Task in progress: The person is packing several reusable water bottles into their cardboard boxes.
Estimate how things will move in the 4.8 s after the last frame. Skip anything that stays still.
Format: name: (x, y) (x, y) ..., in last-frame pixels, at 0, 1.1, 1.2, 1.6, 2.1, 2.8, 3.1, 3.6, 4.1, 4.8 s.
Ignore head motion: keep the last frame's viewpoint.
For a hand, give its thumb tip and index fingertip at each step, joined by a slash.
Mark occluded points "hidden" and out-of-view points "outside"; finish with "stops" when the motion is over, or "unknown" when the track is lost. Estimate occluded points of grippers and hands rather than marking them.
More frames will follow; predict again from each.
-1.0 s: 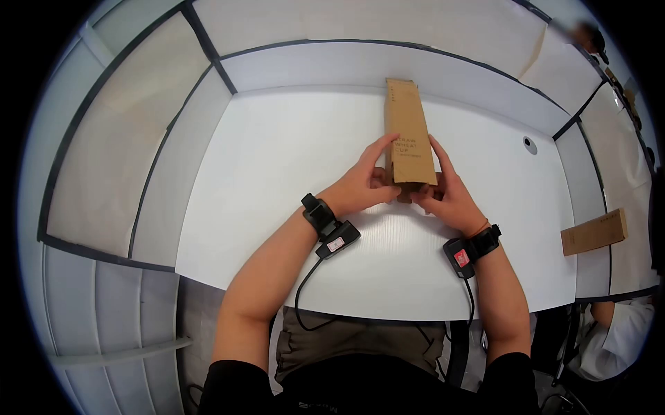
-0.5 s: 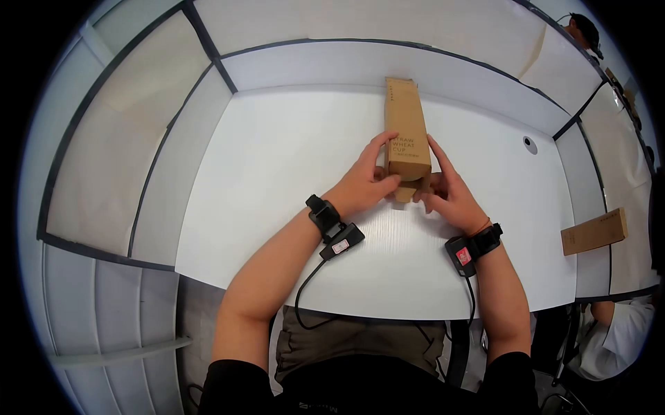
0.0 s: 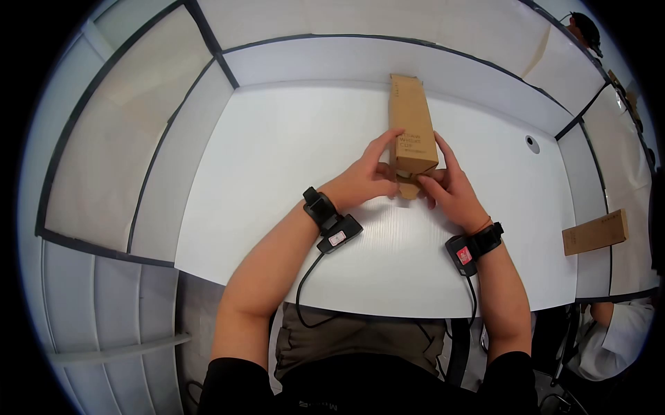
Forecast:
tall brown cardboard bottle box: (412, 131) (411, 128) (411, 128) (413, 126) (417, 122) (410, 124) (410, 104) (416, 107) (422, 110) (430, 119)
left hand: (398, 183)/(401, 132) (401, 183)/(399, 130) (401, 179)/(399, 131) (400, 176)/(402, 133) (404, 171)/(405, 126) (404, 143)/(390, 128) (412, 162)/(391, 121) (401, 177)/(393, 119) (389, 168)/(397, 125) (414, 170)/(401, 125)
right hand: (422, 180)/(434, 134) (422, 182)/(434, 134) (423, 186)/(433, 136) (418, 179)/(435, 133) (421, 173)/(439, 131) (436, 151)/(422, 152) (427, 154)/(420, 159) (413, 180)/(428, 146) (408, 190)/(421, 150) (450, 158)/(430, 166)

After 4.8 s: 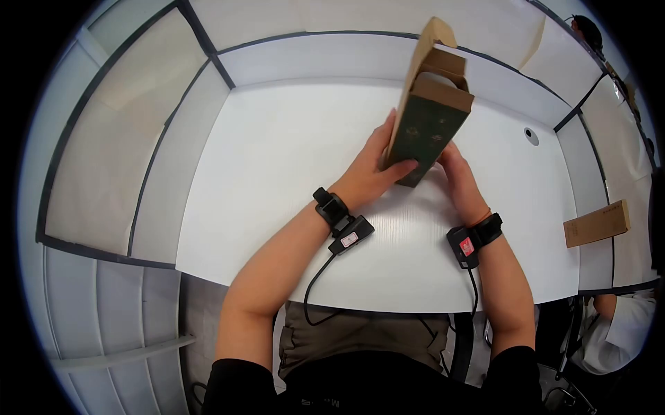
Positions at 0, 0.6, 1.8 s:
tall brown cardboard bottle box: (428, 112) (433, 117) (433, 130)
left hand: (414, 163)/(400, 119) (423, 174)/(392, 103) (442, 108)/(448, 61)
right hand: (450, 150)/(429, 159) (453, 147)/(451, 129) (464, 99)/(449, 75)

